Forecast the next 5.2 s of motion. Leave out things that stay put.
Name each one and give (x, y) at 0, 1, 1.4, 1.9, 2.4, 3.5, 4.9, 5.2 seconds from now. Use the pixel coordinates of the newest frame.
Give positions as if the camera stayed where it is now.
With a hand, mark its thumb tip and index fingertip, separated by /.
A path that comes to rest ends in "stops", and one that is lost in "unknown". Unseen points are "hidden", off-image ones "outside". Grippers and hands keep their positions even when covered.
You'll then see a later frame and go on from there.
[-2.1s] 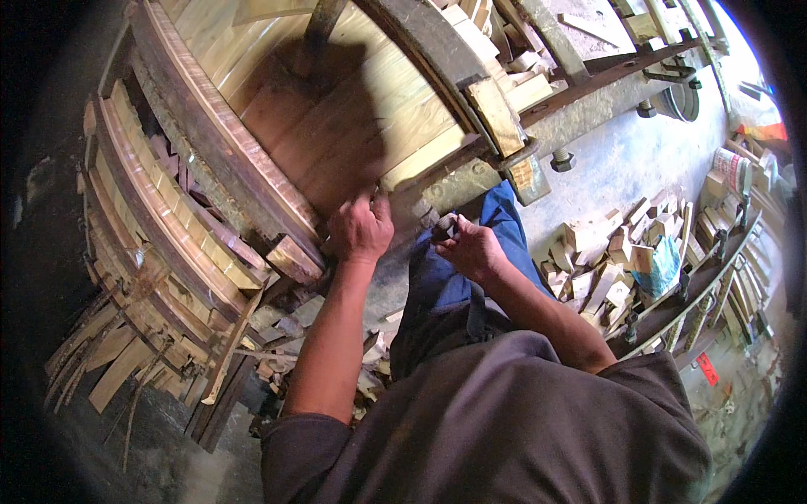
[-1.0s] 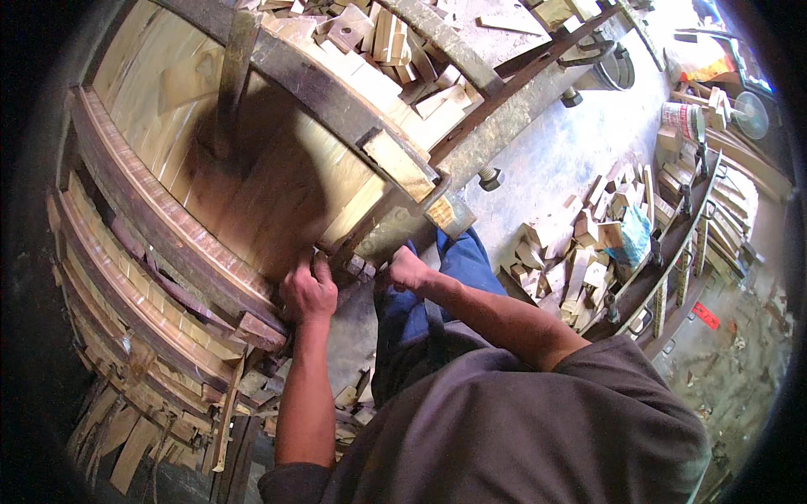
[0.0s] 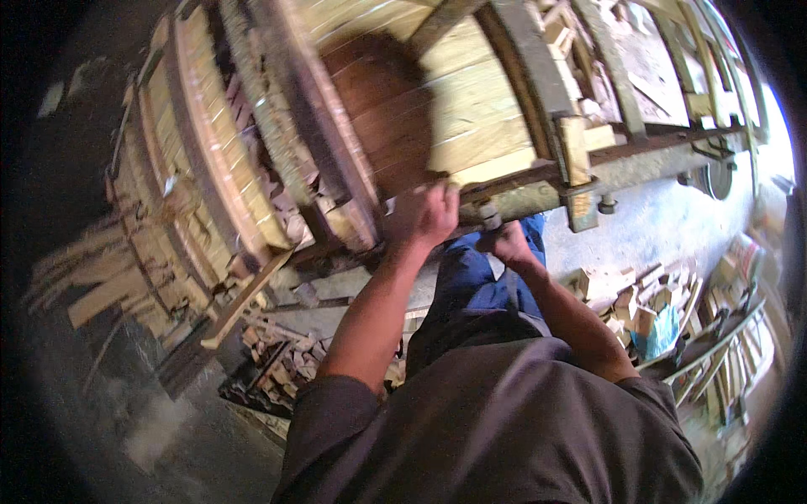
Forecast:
axe with wooden handle: (439, 23) (439, 23) (439, 23) (439, 23) (440, 9) (304, 200) (330, 187) (323, 195)
hex-head steel clamp bolt: (493, 224) (517, 215) (503, 221) (478, 222) (531, 212) (560, 170) (565, 171) (558, 177)
left hand: (454, 186)/(446, 192) (338, 181)/(354, 177) (327, 184)/(334, 176) (325, 206)/(325, 192) (546, 247)/(548, 227) (562, 184)/(556, 180) (565, 188)/(562, 183) (557, 194)/(556, 192)
right hand: (478, 242)/(475, 215) (494, 241)/(497, 235) (485, 235)/(486, 215) (488, 101)/(481, 68) (491, 3)/outside (300, 178)/(298, 186) (310, 154)/(311, 169) (311, 165)/(320, 173)

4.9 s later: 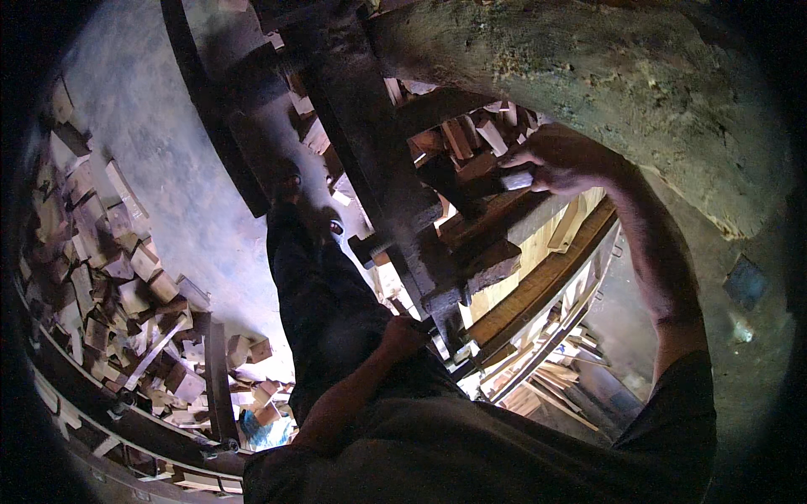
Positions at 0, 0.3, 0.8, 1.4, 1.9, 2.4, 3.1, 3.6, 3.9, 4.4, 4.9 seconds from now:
axe with wooden handle: (479, 184) (470, 171) (473, 191) (548, 185) (520, 290) (516, 304) stops
hex-head steel clamp bolt: (422, 326) (421, 328) (418, 329) (407, 329) (396, 334) (395, 326) (387, 311) (428, 339) stops
left hand: (425, 340)/(419, 332) (424, 340)/(418, 335) (421, 341)/(414, 333) (411, 339)/(409, 333) (395, 331)/(385, 334) (376, 311)/(373, 310) (372, 291)/(363, 297) (377, 349)/(372, 323) (377, 350)/(377, 325) (367, 346)/(365, 322) (371, 346)/(373, 320)
right hand: (530, 184)/(499, 159) (531, 195)/(493, 170) (530, 197)/(499, 175) (576, 229)/(576, 189) (517, 318)/(527, 292) (489, 386)/(491, 382) (416, 364)/(409, 351) (412, 364)/(410, 355) (412, 365)/(409, 353) (415, 369)/(415, 362) (414, 366)/(411, 357)

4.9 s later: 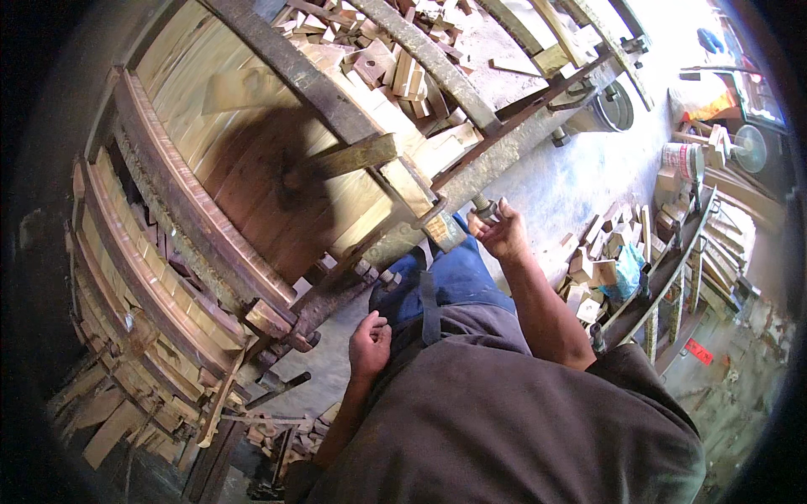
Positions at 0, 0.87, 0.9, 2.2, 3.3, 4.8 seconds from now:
T-handle socket wrench: (274, 391) (274, 391) (274, 391) (274, 391) (286, 362) (405, 318)
left hand: (387, 326)/(375, 311) (359, 280)/(355, 266) (359, 283)/(356, 270) (286, 386)/(283, 382) (260, 386)/(265, 381) (344, 365)/(351, 354)
right hand: (498, 202)/(486, 202) (502, 217)/(491, 217) (499, 220)/(490, 218) (524, 248)/(518, 238) (491, 335)/(491, 327) (419, 291)/(412, 291)

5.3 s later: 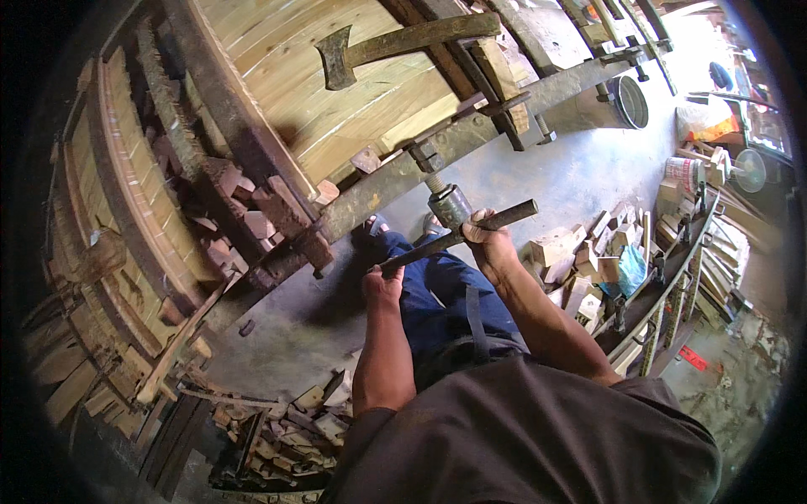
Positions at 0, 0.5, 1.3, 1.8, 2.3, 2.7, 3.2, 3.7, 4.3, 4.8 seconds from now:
T-handle socket wrench: (456, 231) (456, 235) (497, 246) (539, 226) (519, 221) (501, 215) (471, 225) (512, 219) (391, 78) (294, 117)
hex-head steel clamp bolt: (435, 185) (437, 178) (555, 141) (569, 133) (504, 136) (469, 155) (440, 185) stops
left hand: (375, 263)/(382, 258) (349, 275)/(360, 279) (543, 291)/(539, 291) (564, 267)/(561, 252) (566, 263)/(565, 246) (576, 198)/(568, 194) (515, 213)/(498, 206) (523, 228)/(509, 217) (358, 22)/(357, 40) (266, 77)/(251, 88)
right hand: (465, 228)/(478, 219) (472, 248)/(472, 238) (491, 304)/(476, 297) (560, 274)/(557, 243) (573, 244)/(572, 214) (579, 160)/(572, 151) (553, 156)/(548, 155) (569, 144)/(562, 144) (584, 199)/(575, 195) (568, 215)/(560, 209)

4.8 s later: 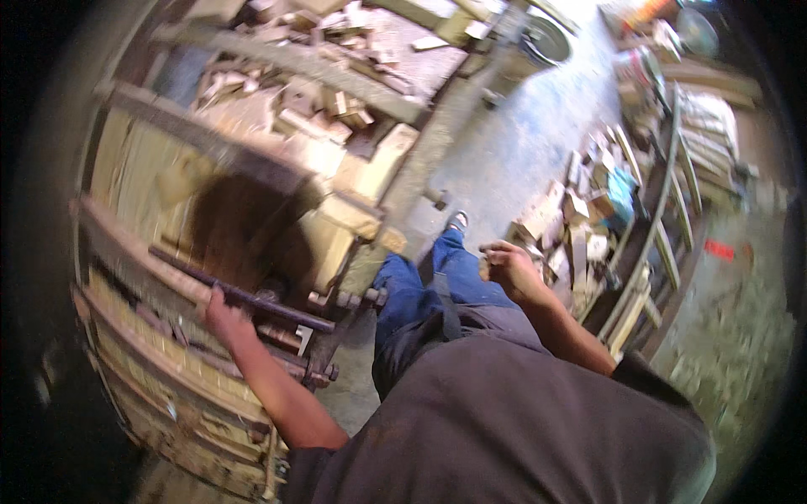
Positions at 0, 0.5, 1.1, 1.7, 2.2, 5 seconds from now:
left hand: (215, 287)/(212, 291) (329, 161)/(285, 156) (329, 173)/(303, 165) (297, 185)/(267, 191) outside (512, 12)/(504, 0)
right hand: (490, 254)/(483, 250) (523, 268)/(519, 263) (574, 271)/(571, 264) (593, 199)/(587, 195) (607, 169)/(601, 168) (602, 183)/(601, 184)

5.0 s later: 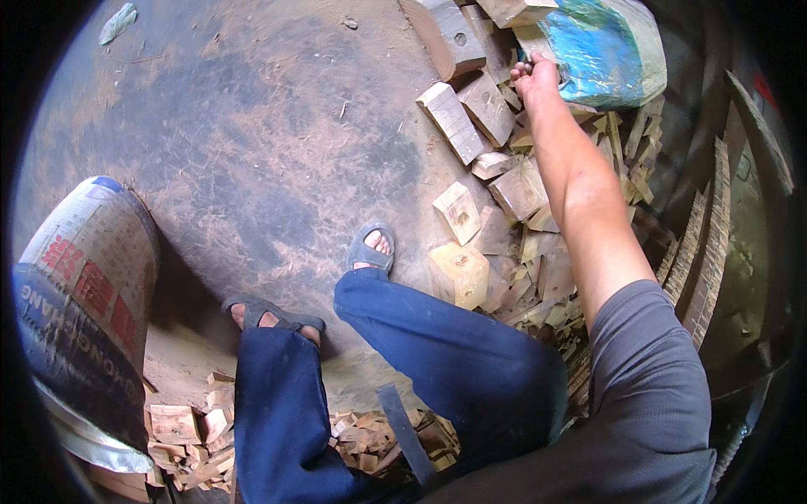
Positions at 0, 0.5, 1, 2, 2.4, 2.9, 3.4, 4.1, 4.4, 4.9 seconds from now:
flat tapered wooden wedge: hidden (467, 135) hidden outside outside outside outside outside stops
right hand: (532, 54)/(531, 57) (484, 180)/(498, 178) unknown

